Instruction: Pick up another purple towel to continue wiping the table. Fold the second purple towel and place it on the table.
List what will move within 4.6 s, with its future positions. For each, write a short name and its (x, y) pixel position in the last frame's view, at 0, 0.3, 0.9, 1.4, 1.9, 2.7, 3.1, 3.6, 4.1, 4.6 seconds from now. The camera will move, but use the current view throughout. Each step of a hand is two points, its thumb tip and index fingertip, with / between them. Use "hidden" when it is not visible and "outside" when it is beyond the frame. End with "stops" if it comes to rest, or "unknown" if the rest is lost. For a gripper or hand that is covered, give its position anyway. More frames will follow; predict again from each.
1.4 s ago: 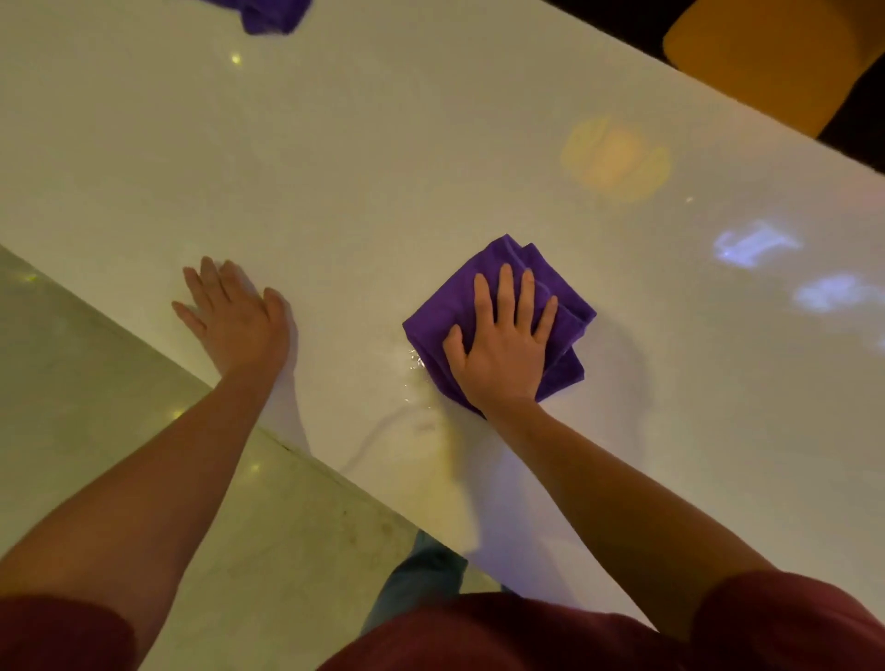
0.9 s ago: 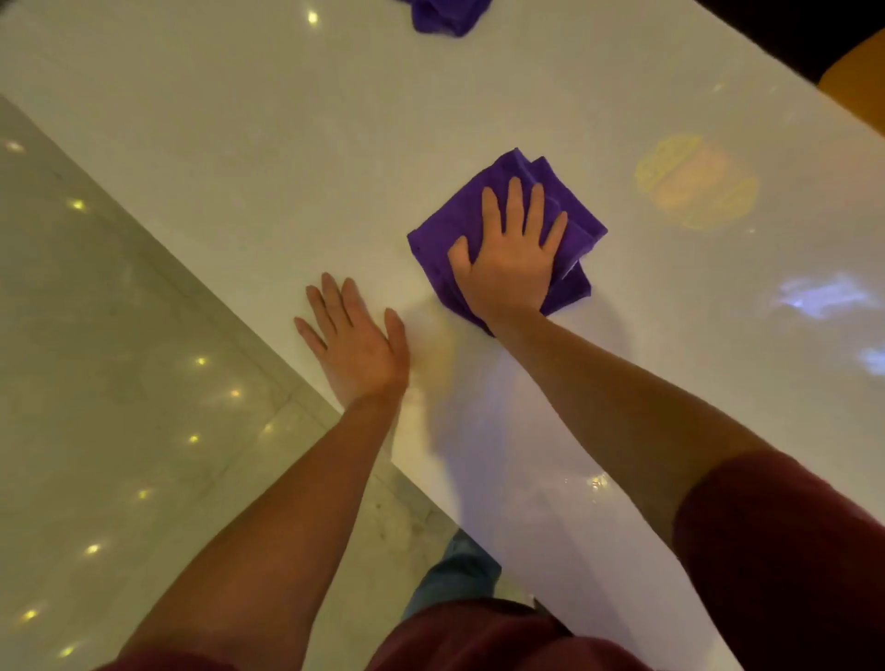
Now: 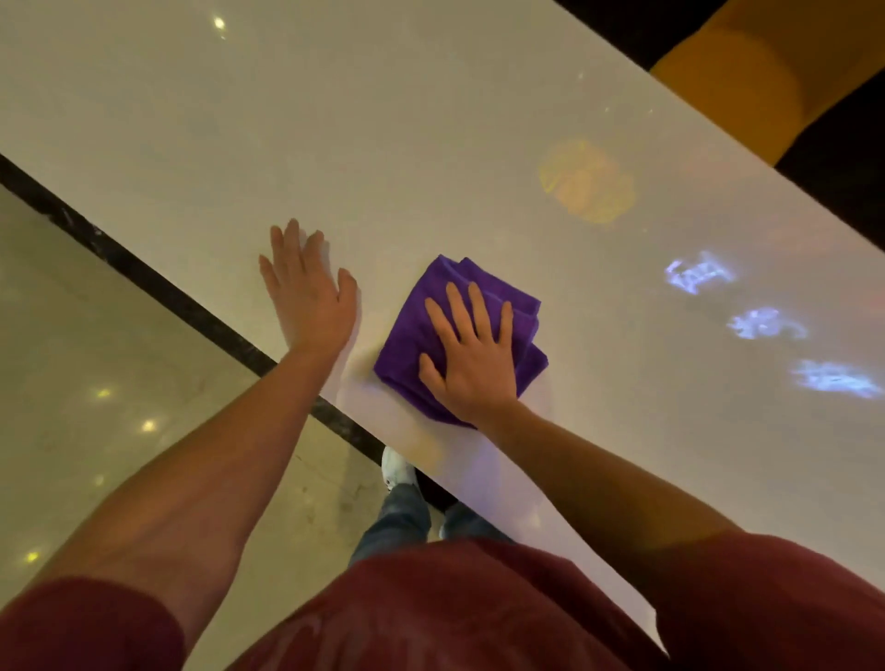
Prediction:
purple towel: (460, 339) (592, 450) (813, 609) (799, 578) (428, 511) outside outside outside outside outside
left hand: (337, 272)/(313, 238) (482, 352)/(485, 325) (614, 446)/(619, 441) (764, 511)/(740, 515) (396, 471)/(432, 467) outside outside outside outside outside
right hand: (420, 354)/(433, 303) (556, 463)/(571, 411) (784, 590)/(807, 558) (837, 557)/(825, 520) (483, 447)/(486, 398) (84, 126)/(89, 39) outside outside outside outside

